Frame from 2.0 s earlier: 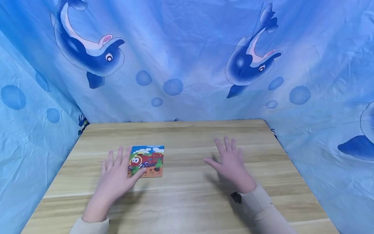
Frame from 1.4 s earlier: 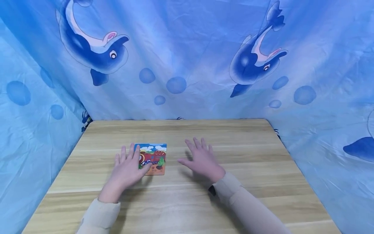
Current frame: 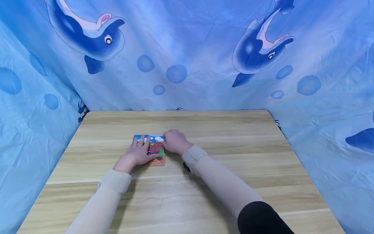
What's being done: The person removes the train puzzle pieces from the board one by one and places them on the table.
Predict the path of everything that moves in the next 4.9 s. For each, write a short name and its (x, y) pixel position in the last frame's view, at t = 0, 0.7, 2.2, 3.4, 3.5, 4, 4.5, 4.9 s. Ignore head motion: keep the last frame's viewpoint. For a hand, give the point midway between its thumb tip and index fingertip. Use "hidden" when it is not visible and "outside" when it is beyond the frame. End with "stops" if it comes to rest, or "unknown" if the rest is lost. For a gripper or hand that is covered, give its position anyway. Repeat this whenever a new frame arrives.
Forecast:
corner puzzle piece with cloud and red wagon: (160, 140) (158, 140) (159, 138) (196, 139) (200, 140) (214, 140) stops
right hand: (159, 141) (159, 141) (157, 137) (195, 137) (199, 137) (213, 139) stops

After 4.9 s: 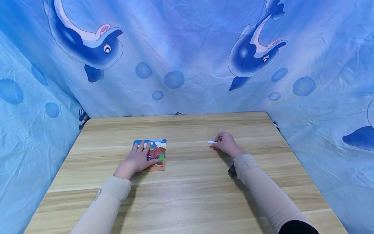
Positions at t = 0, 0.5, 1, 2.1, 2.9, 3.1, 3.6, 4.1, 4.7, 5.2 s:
right hand: (211, 145) (211, 142) (203, 138) (174, 139) (159, 145) (156, 147) (150, 150) (149, 151) (151, 148) (150, 147)

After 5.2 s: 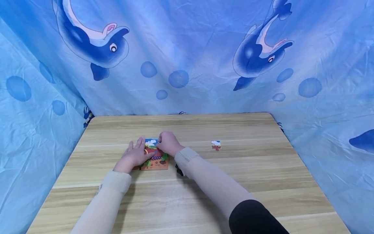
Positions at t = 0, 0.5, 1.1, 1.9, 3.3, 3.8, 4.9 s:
edge puzzle piece with blue sky and cloud: (153, 142) (152, 142) (163, 140) (182, 139) (200, 144) stops
right hand: (154, 146) (152, 145) (161, 139) (180, 138) (199, 143) (198, 145) (193, 139)

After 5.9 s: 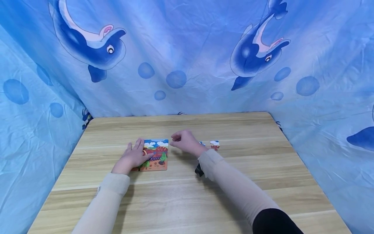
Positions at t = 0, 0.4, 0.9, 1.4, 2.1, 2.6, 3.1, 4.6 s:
corner puzzle piece with sky and train top: hidden hidden hidden (144, 144) (142, 144) (141, 145) (141, 144) (176, 139)
right hand: (166, 141) (157, 143) (151, 147) (144, 150) (140, 151) (139, 150) (140, 145) (173, 137)

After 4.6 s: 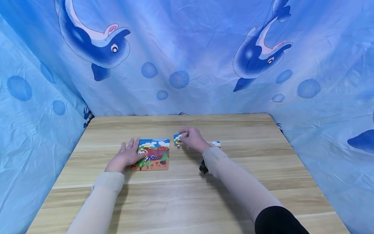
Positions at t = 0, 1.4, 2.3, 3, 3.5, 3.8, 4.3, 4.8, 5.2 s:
left hand: (138, 146) (138, 145) (138, 146) (144, 147) (154, 152) unknown
right hand: (175, 137) (177, 145) (172, 142) (164, 147) (159, 152) stops

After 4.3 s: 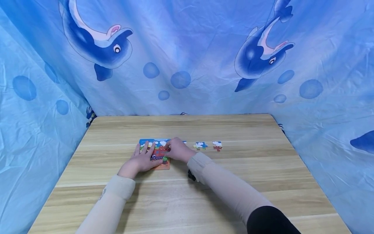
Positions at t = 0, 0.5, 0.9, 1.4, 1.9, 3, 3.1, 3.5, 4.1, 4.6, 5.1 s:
red and green puzzle piece: (163, 154) (163, 153) (163, 153) (166, 151) (180, 147) (204, 150) (206, 151) (215, 155) (219, 156) stops
right hand: (160, 154) (160, 151) (159, 152) (164, 148) (178, 144) (203, 147) (205, 148) (214, 151) (218, 154) stops

